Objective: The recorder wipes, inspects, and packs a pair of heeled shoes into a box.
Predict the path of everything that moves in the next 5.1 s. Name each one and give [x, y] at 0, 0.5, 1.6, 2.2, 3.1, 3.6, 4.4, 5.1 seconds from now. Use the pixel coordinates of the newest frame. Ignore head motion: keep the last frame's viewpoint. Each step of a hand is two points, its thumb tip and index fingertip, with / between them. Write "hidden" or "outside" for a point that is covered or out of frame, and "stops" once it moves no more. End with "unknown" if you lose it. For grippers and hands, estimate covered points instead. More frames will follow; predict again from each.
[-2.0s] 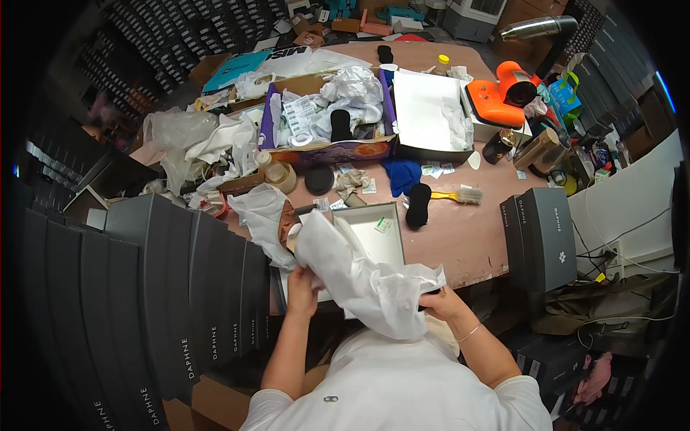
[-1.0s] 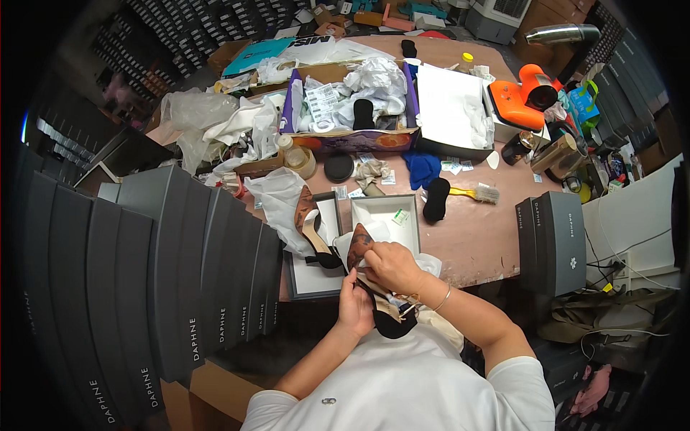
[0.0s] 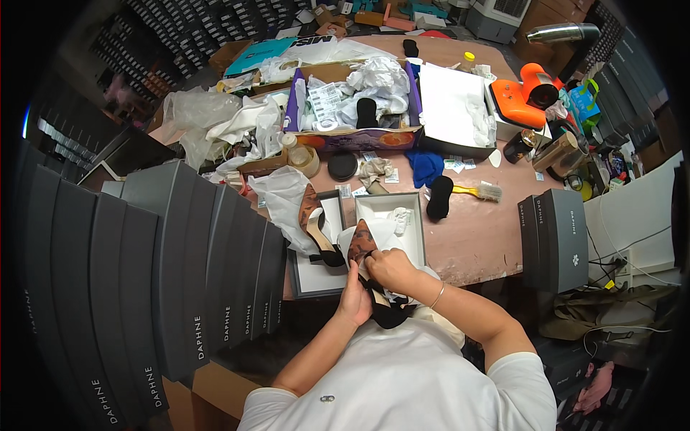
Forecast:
white toe-shaped shoe insert: hidden hidden hidden [413, 221] [413, 221] [413, 221] [413, 221] [371, 272]
left hand: [351, 260]/[374, 256] [357, 267]/[383, 267] [343, 261]/[367, 253] [345, 235]/[350, 233] [353, 251]/[370, 249] [338, 242]/[361, 237] [333, 252]/[366, 253] [348, 263]/[376, 261]
right hand: [375, 271]/[375, 266] [372, 277]/[372, 271] [355, 282]/[361, 260] [333, 277]/[341, 274] [383, 295]/[377, 296] [383, 251]/[378, 245] [389, 254]/[387, 246] [393, 289]/[385, 277]

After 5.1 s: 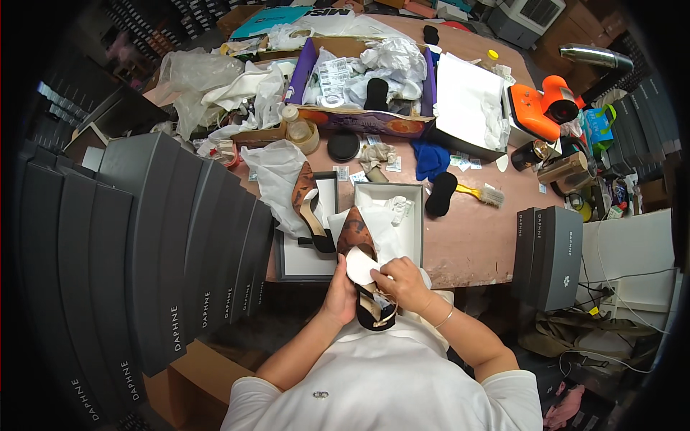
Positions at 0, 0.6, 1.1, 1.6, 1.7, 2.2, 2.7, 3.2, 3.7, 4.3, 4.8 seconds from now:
brown patterned high-heeled shoe: [364, 272] [362, 272] [374, 261] [374, 270] [378, 267] [396, 244] [383, 232] [427, 207] [395, 245] [400, 251] [397, 261]
brown patterned high-heeled shoe: [312, 209] [312, 209] [312, 209] [312, 209] [312, 209] [312, 209] [312, 212] [334, 198] [352, 251] [358, 257] [353, 272]
crumpled white paper wad: [399, 209] [392, 206] [373, 252] [373, 259] hidden hidden hidden hidden hidden hidden hidden
left hand: [338, 254]/[367, 254] [353, 258]/[370, 261] [355, 245]/[377, 244] [367, 265]/[384, 263] [374, 265]/[387, 253] [333, 241]/[335, 222] [309, 226]/[319, 218] [339, 235]/[350, 224] [356, 267]/[369, 255] [353, 255]/[375, 255] [346, 236]/[374, 243]
right hand: [382, 286]/[375, 273] [398, 208]/[400, 198] [382, 263]/[384, 248] [370, 263]/[384, 218] [374, 268]/[390, 221] [394, 238]/[412, 200] [389, 263]/[381, 255] [420, 236]/[417, 230] [400, 249]/[390, 259] [416, 240]/[388, 249] [409, 226]/[379, 234]

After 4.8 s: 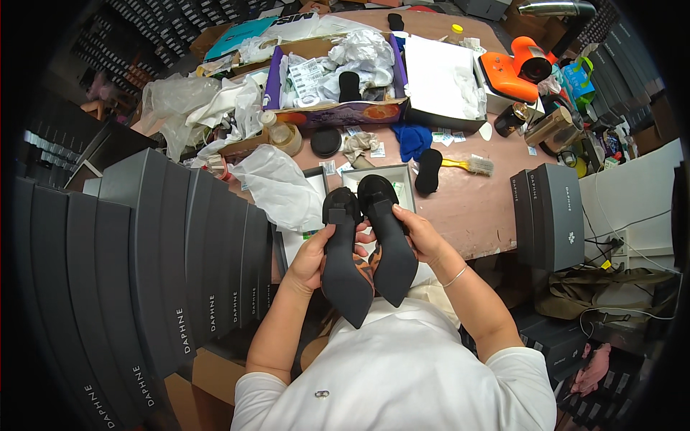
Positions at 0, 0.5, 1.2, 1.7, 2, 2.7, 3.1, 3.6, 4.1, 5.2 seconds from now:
brown patterned high-heeled shoe: [389, 239] [469, 220] [457, 216] [432, 221] stops
brown patterned high-heeled shoe: [346, 255] [350, 250] [307, 240] [311, 229] stops
left hand: [334, 222]/[364, 225] [332, 215]/[363, 222] [305, 212]/[315, 218] [403, 257]/[404, 269] [395, 266]/[407, 268] [393, 263]/[403, 258] [392, 262]/[402, 257] [391, 260]/[401, 254] [389, 259]/[400, 252] [389, 259]/[398, 247]
right hand: [394, 203]/[367, 216] [476, 195]/[466, 199] [473, 194]/[460, 197] [453, 194]/[440, 196] [450, 193]/[436, 195] [455, 197]/[442, 199] stops

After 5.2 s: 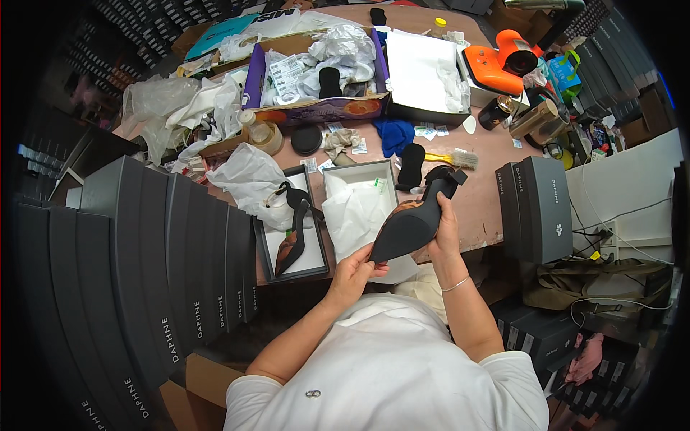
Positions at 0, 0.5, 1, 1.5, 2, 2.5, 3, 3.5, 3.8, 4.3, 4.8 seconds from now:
brown patterned high-heeled shoe: [415, 220] [417, 219] [417, 220] [417, 220] [416, 221] [417, 220] [394, 225] [318, 228] [363, 255] [355, 253] [361, 251]
blue cloth: [395, 136] [395, 136] [395, 136] [395, 136] [395, 136] [395, 136] [395, 136] [395, 136] [395, 136] [398, 129] [406, 118]
left hand: [374, 257]/[382, 245] [374, 257]/[382, 242] [372, 260]/[382, 244] [374, 261]/[382, 243] [373, 260]/[381, 242] [373, 258]/[379, 240] [357, 244]/[359, 224] [282, 192]/[307, 183] [338, 215]/[362, 217] [328, 219]/[354, 215] [335, 214]/[357, 202]

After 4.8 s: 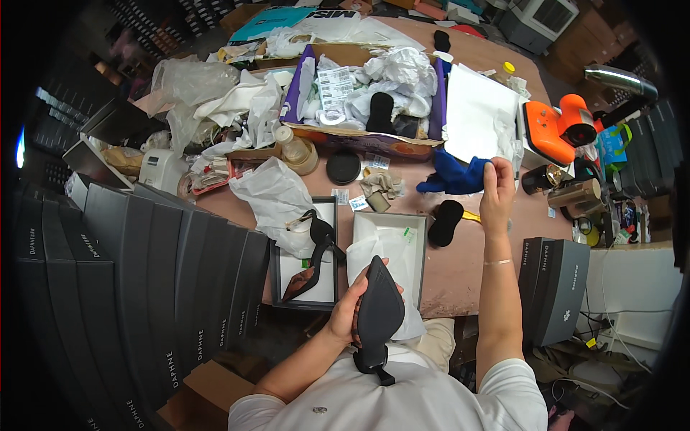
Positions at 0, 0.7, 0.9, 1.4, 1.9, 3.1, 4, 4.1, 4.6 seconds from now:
brown patterned high-heeled shoe: [378, 317] [390, 340] [395, 344] [381, 334] [333, 297] [335, 294] [395, 266] [388, 279] [388, 281]
blue cloth: [455, 175] [415, 300] [409, 295] [442, 167] [433, 188] stops
left hand: [361, 277]/[385, 262] [391, 303]/[408, 283] [394, 301]/[412, 283] [361, 300]/[389, 270] [278, 258]/[311, 245] [325, 291]/[335, 281] [393, 263]/[401, 263] [384, 277]/[383, 272] [386, 331]/[387, 318]
right hand: [484, 168]/[482, 169] [413, 304]/[420, 304] [409, 291]/[416, 290] [464, 157]/[472, 153] [410, 322]/[386, 337] [356, 354]/[366, 298] [411, 334]/[412, 311] [397, 326]/[395, 318] [393, 331]/[392, 318]

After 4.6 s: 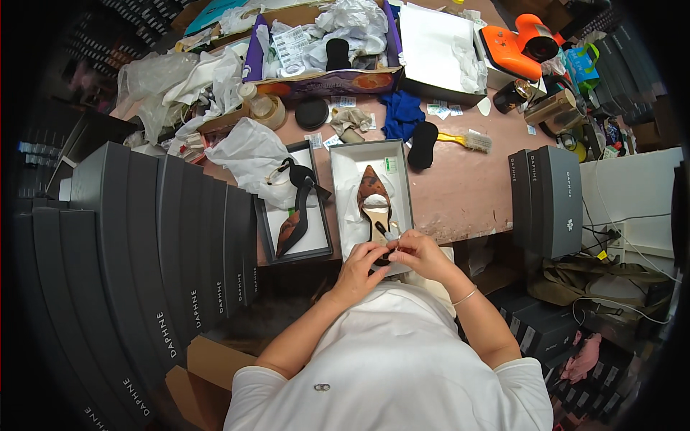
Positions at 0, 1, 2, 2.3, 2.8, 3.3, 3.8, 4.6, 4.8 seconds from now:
brown patterned high-heeled shoe: [375, 209] [378, 206] [380, 207] [379, 209] [383, 209] [379, 217] [384, 213] [373, 215] [438, 239]
white tissue shoe bag: [356, 213] [356, 213] [356, 213] [356, 213] [356, 213] [356, 213] [362, 210] [384, 209] [384, 209]
left hand: [385, 263]/[383, 249] [401, 248]/[394, 246] [381, 249]/[382, 242] [379, 251]/[381, 242] [378, 242]/[381, 235] [359, 215]/[356, 203] [363, 227]/[367, 227] [380, 220]/[391, 218] [366, 220]/[366, 212]
right hand: [392, 261]/[388, 248] [396, 241]/[396, 233] [388, 257]/[384, 255] [382, 258]/[381, 255] [390, 254]/[392, 254] [400, 230]/[400, 222] [373, 258]/[382, 237] [396, 286]/[394, 246] [471, 276]/[453, 258]

